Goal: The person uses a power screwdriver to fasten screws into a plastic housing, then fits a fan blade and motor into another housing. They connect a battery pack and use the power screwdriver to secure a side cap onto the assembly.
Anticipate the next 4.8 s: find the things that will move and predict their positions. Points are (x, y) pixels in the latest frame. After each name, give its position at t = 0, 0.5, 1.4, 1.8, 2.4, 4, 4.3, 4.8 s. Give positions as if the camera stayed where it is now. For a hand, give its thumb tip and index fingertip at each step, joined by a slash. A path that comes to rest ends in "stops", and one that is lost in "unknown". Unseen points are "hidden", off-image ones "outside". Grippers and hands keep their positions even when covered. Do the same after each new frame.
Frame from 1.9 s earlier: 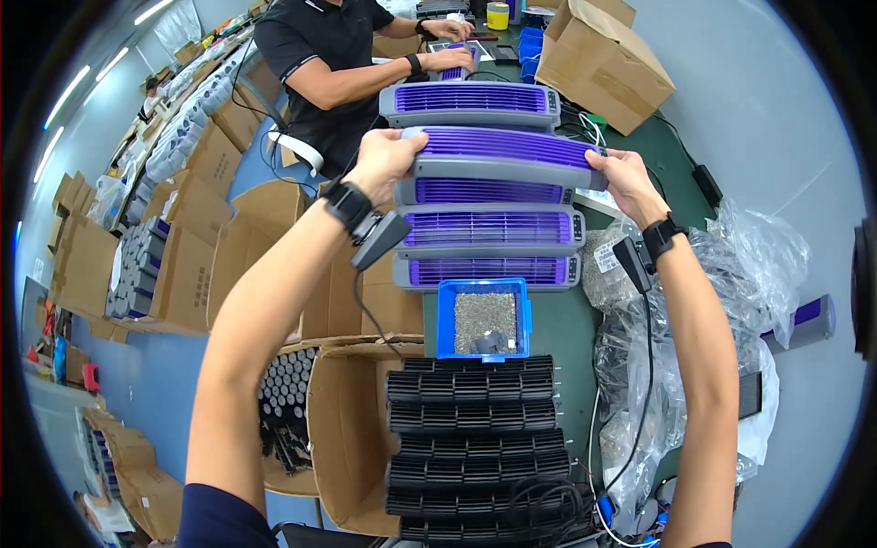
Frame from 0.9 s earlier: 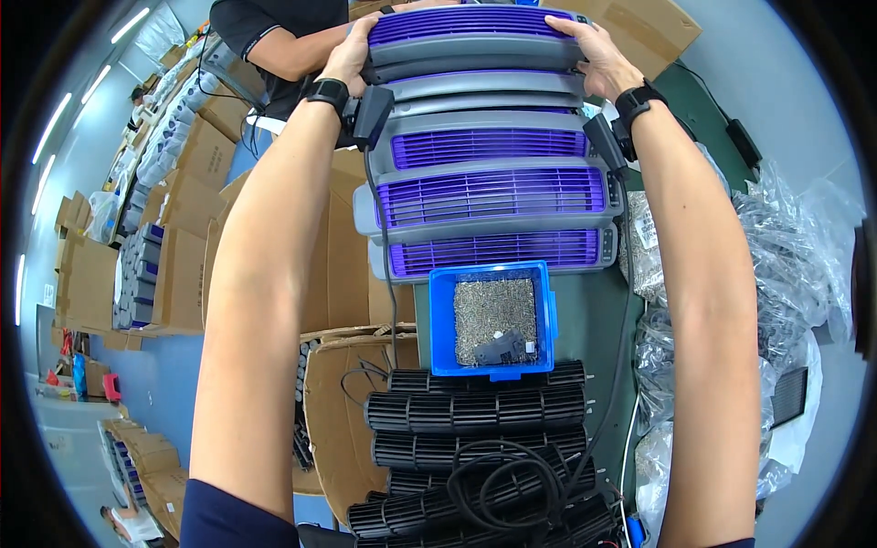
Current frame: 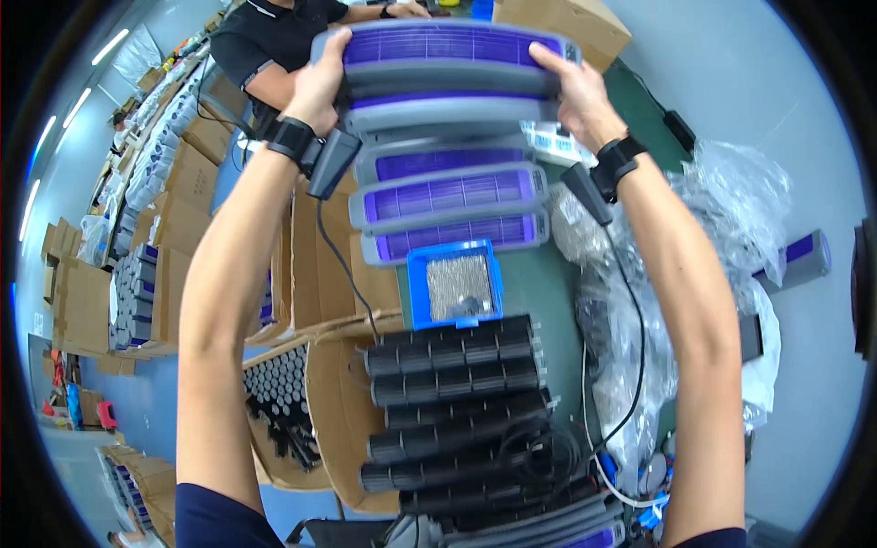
stack of purple and grey grille panels: (445, 68) (485, 155) (477, 181) (476, 187) (543, 400) (552, 510) (552, 516) (557, 527)
left hand: (352, 31)/(365, 52) (356, 108)/(375, 115) (359, 161)/(387, 162) (355, 167)/(390, 164) (172, 394)/(278, 243) outside/(457, 517) outside/(467, 535) outside
right hand: (536, 48)/(542, 47) (594, 132)/(597, 122) (572, 164)/(571, 157) (575, 179)/(572, 168) (812, 433)/(792, 359) (625, 525)/(636, 492) (623, 523)/(635, 493) (627, 515)/(624, 498)

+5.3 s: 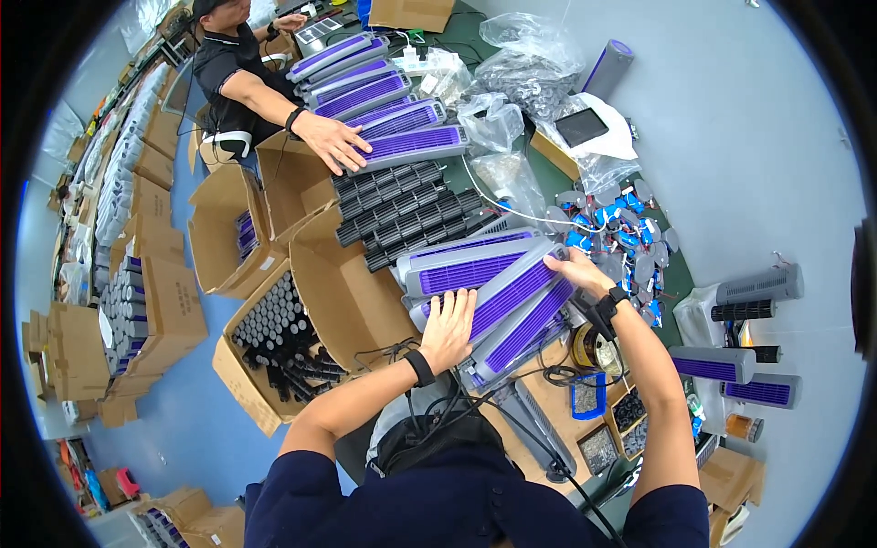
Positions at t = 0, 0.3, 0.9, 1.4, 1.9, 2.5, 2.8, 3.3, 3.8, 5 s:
stack of purple and grey grille panels: (504, 285) (503, 283) (487, 281) stops
stack of purple and grey grille panels: (408, 144) (408, 144) (414, 159) (403, 126) (388, 132) (356, 93) (364, 101) (363, 96) (360, 95) (366, 72)
left hand: (467, 344)/(470, 291) (471, 326)/(467, 271) (375, 168)/(352, 163) (360, 143)/(332, 137) (357, 137)/(349, 143) (325, 98)/(316, 104) (326, 99)/(320, 110) (320, 100)/(324, 108) (318, 99)/(327, 108) (317, 76)/(321, 87)
right hand: (543, 259)/(551, 255) (582, 194)/(596, 176) (459, 133)/(468, 139) (457, 109)/(459, 113) (435, 107)/(456, 113) (399, 64)/(406, 76) (401, 69)/(408, 79) (399, 69)/(402, 82) (396, 71)/(401, 84) (409, 44)/(410, 53)

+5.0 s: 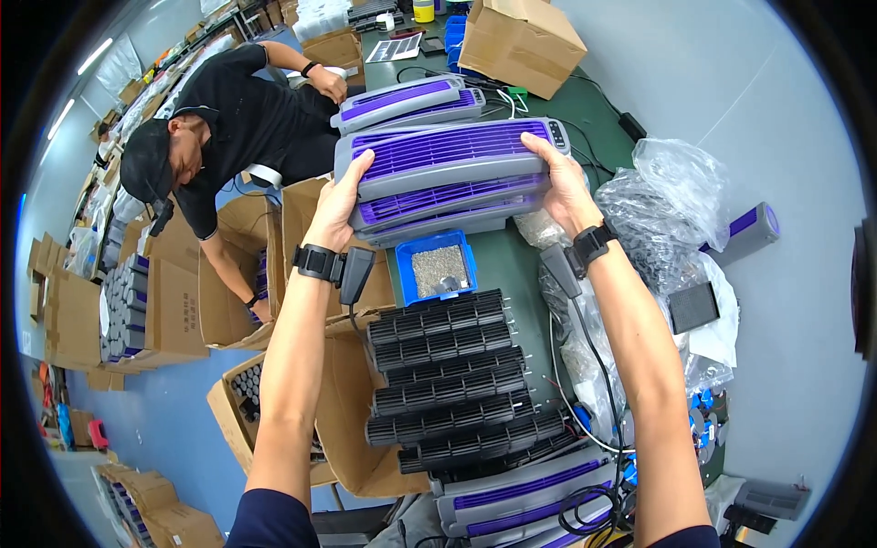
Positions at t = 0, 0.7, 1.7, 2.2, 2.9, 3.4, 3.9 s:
stack of purple and grey grille panels: (449, 167) (441, 184) (583, 478) (650, 402) (638, 340) (629, 345) (629, 345)
left hand: (370, 154)/(375, 163) (350, 157)/(361, 166) (419, 403)/(438, 358) (454, 263)/(466, 228) (624, 288)/(600, 277) (586, 208)/(579, 203) (331, 228)/(339, 231)
right hand: (528, 138)/(521, 146) (523, 150)/(516, 154) (695, 482)/(690, 435) (736, 426)/(724, 378) (676, 380)/(666, 375) (736, 396)/(742, 397) (722, 546)/(735, 542)

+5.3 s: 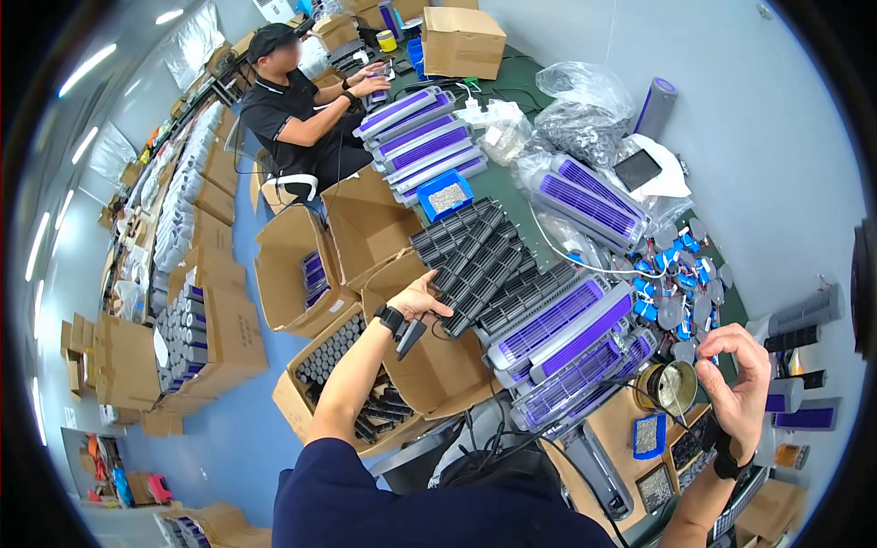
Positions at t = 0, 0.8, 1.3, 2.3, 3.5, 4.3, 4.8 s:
purple and grey grille panel: (573, 379) (573, 379) (573, 379) (575, 384) (578, 375) (578, 335) (578, 335)
left hand: (452, 312)/(434, 273) (443, 333)/(425, 287) (464, 345)/(434, 309) (488, 378)/(468, 359) (549, 434)/(545, 371) (511, 343)/(510, 283) (409, 447)/(397, 424)
right hand: (696, 364)/(709, 354) (661, 378)/(665, 358) (637, 367)/(638, 350) (620, 363)/(627, 351) (666, 402)/(668, 390) outside (503, 546)/(503, 543)

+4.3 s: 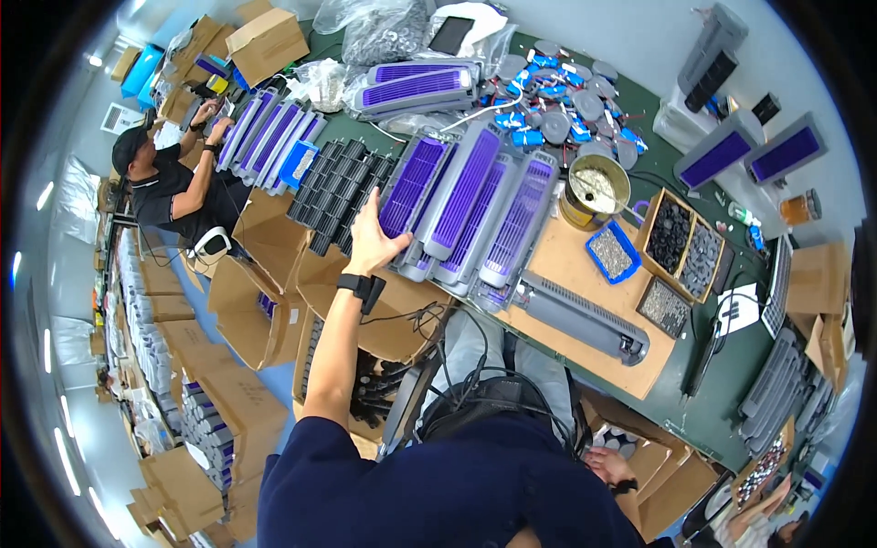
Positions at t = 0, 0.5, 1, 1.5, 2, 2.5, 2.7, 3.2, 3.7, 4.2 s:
black cylindrical fan blade: (318, 181) (318, 181) (318, 181) (318, 181) (318, 181) (318, 181) (318, 181) (318, 181) (330, 167) (505, 287)
left hand: (407, 238)/(372, 188) (410, 396)/(391, 382) (429, 378)/(413, 368) (473, 273)/(472, 263) (462, 371)/(420, 332) (387, 403)/(301, 428) (374, 416)/(286, 448) (352, 196)/(336, 180) (335, 177)/(327, 161) (482, 300)/(501, 271)
right hand: (595, 452)/(592, 451) (564, 449)/(563, 446) (590, 465)/(588, 463) (660, 380)/(659, 376) (638, 344)/(645, 324) (647, 338)/(651, 326) (653, 340)/(658, 329) (640, 361)/(652, 339) (630, 355)/(643, 338) (604, 353)/(617, 332)

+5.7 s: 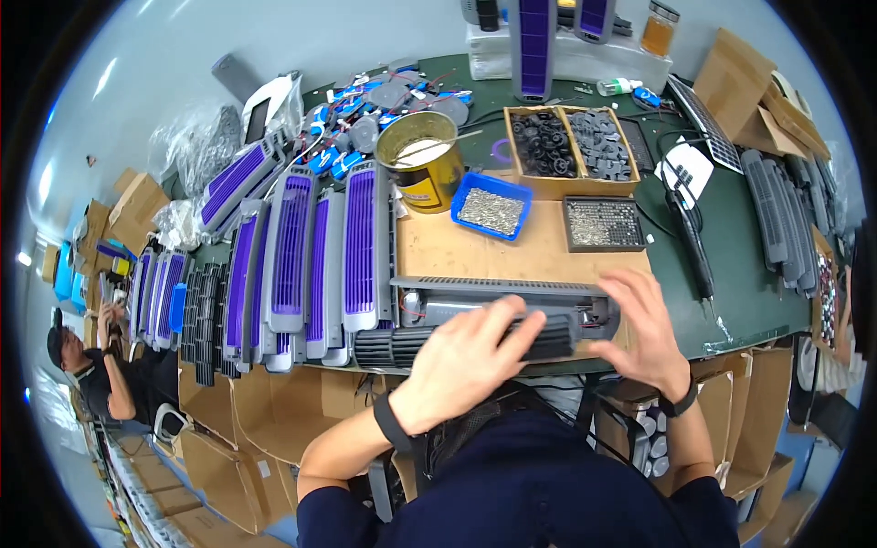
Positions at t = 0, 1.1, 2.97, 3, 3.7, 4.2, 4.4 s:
grey plastic fan housing: (504, 304) (537, 309) stops
black cylindrical fan blade: (463, 342) (534, 291) stops
left hand: (515, 363)/(539, 318) (552, 330)/(560, 296) (547, 331)/(560, 305) stops
right hand: (590, 341)/(599, 287) (598, 357)/(603, 295) (591, 363)/(598, 302) (591, 363)/(598, 302) (594, 357)/(602, 301) stops

